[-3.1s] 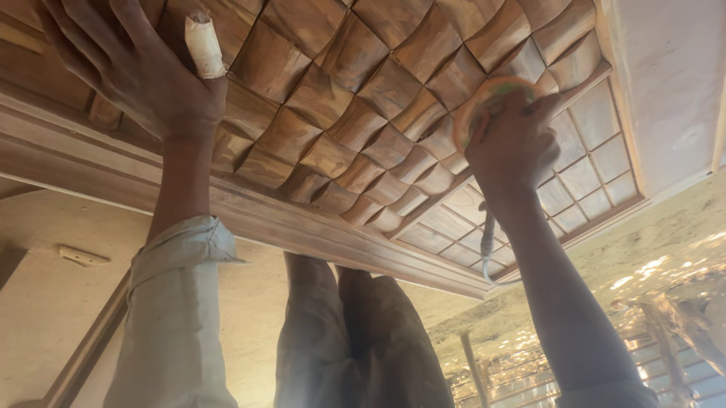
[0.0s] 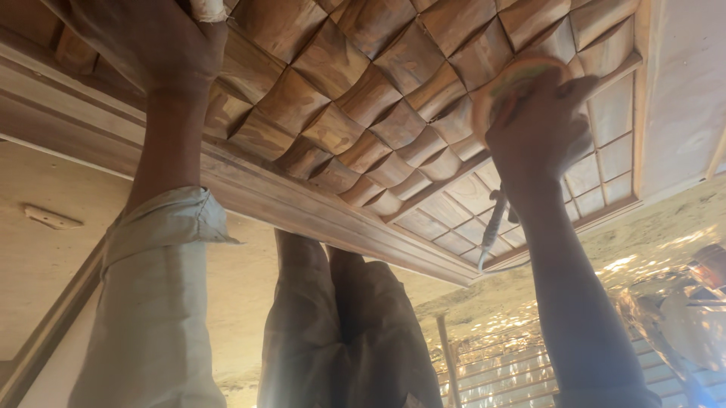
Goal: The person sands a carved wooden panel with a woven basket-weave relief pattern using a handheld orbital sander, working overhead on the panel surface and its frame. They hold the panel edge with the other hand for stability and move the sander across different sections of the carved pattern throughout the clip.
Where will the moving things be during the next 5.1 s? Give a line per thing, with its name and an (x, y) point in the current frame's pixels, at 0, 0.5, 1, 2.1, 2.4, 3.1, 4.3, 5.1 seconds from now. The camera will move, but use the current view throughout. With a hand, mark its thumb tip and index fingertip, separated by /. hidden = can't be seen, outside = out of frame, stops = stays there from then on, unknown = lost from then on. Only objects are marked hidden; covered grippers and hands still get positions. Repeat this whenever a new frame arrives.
orbital sander with orange pad: (522, 96) (511, 100) (480, 131) (498, 107) (517, 102) (506, 113) stops
right hand: (509, 98)/(539, 91) (498, 106)/(526, 102) (465, 131)/(499, 115) (505, 108)/(529, 110) (521, 106)/(542, 110) (506, 117)/(530, 118) (500, 121)/(533, 116) (496, 120)/(528, 117)

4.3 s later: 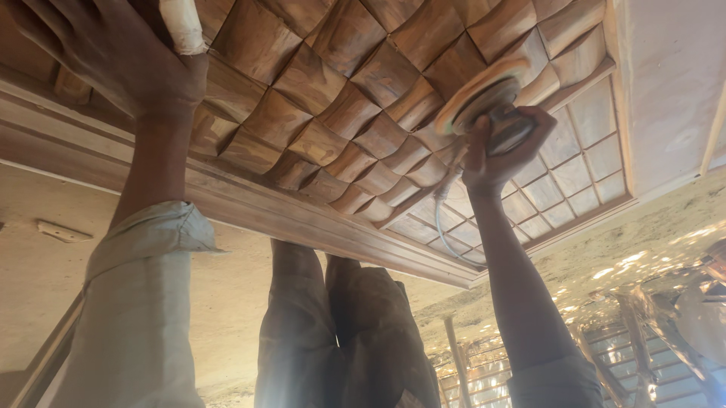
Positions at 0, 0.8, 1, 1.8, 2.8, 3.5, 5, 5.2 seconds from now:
orbital sander with orange pad: (492, 111) (495, 109) (490, 107) (476, 142) (434, 175) (430, 152) (437, 152) (438, 153)
left hand: (182, 30)/outside (177, 35)/outside (176, 24)/outside (183, 17)/outside (175, 6)/outside outside outside outside
right hand: (484, 117)/(517, 111) (480, 116)/(512, 113) (484, 109)/(519, 105) (457, 151)/(492, 131) (428, 171)/(458, 164) (437, 138)/(464, 151) (448, 141)/(468, 157) (451, 140)/(470, 158)

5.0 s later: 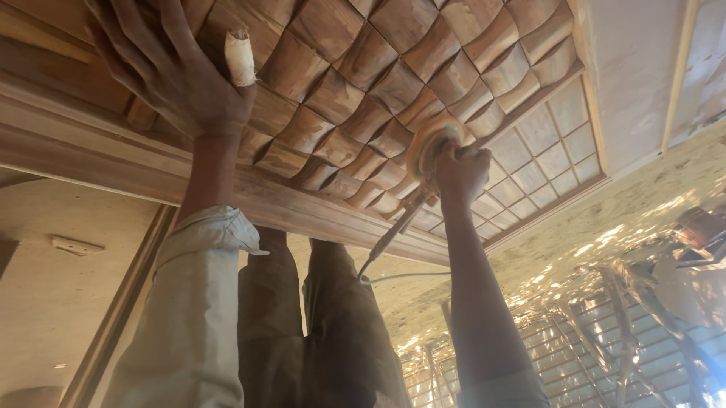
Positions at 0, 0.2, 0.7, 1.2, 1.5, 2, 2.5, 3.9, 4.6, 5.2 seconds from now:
orbital sander with orange pad: (440, 151) (441, 151) (440, 151) (472, 100) (489, 118) (458, 140) (441, 145) (496, 105) (456, 143) (456, 145)
left hand: (242, 26)/outside (237, 25)/outside (240, 27)/outside (238, 30)/outside (225, 31)/outside (198, 43)/outside (181, 54)/outside (216, 47)/outside (206, 46)/outside (208, 44)/outside
right hand: (450, 140)/(467, 153) (452, 140)/(469, 154) (452, 140)/(474, 153) (479, 95)/(502, 105) (488, 116)/(501, 129) (453, 137)/(477, 146) (429, 142)/(458, 151) (489, 105)/(517, 103) (445, 141)/(475, 148) (443, 144)/(479, 154)

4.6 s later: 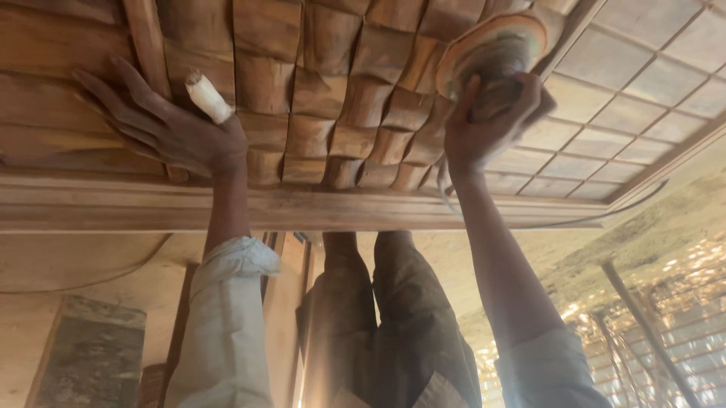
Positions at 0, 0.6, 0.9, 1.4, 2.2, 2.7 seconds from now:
orbital sander with orange pad: (496, 73) (500, 75) (500, 75) (508, 67) (467, 128) (485, 103)
right hand: (482, 76)/(525, 70) (482, 81)/(536, 75) (482, 81)/(540, 76) (491, 78)/(554, 63) (455, 134)/(488, 120) (480, 100)/(517, 79)

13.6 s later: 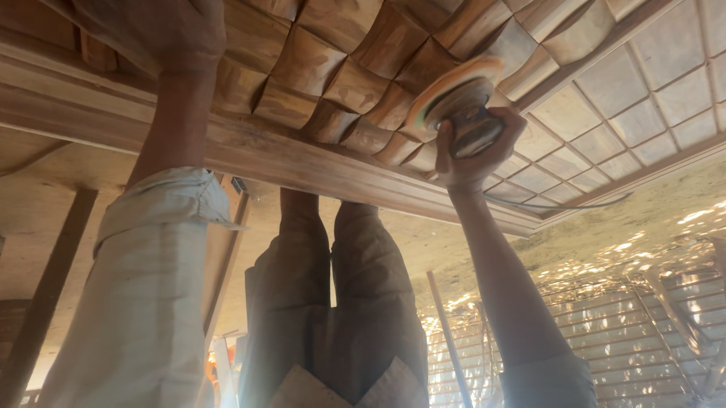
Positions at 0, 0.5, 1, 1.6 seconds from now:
orbital sander with orange pad: (464, 111) (549, 21) (479, 97) (426, 157)
right hand: (448, 122)/(491, 111) (570, 13)/(657, 5) (477, 106)/(498, 89) (412, 168)/(437, 149)

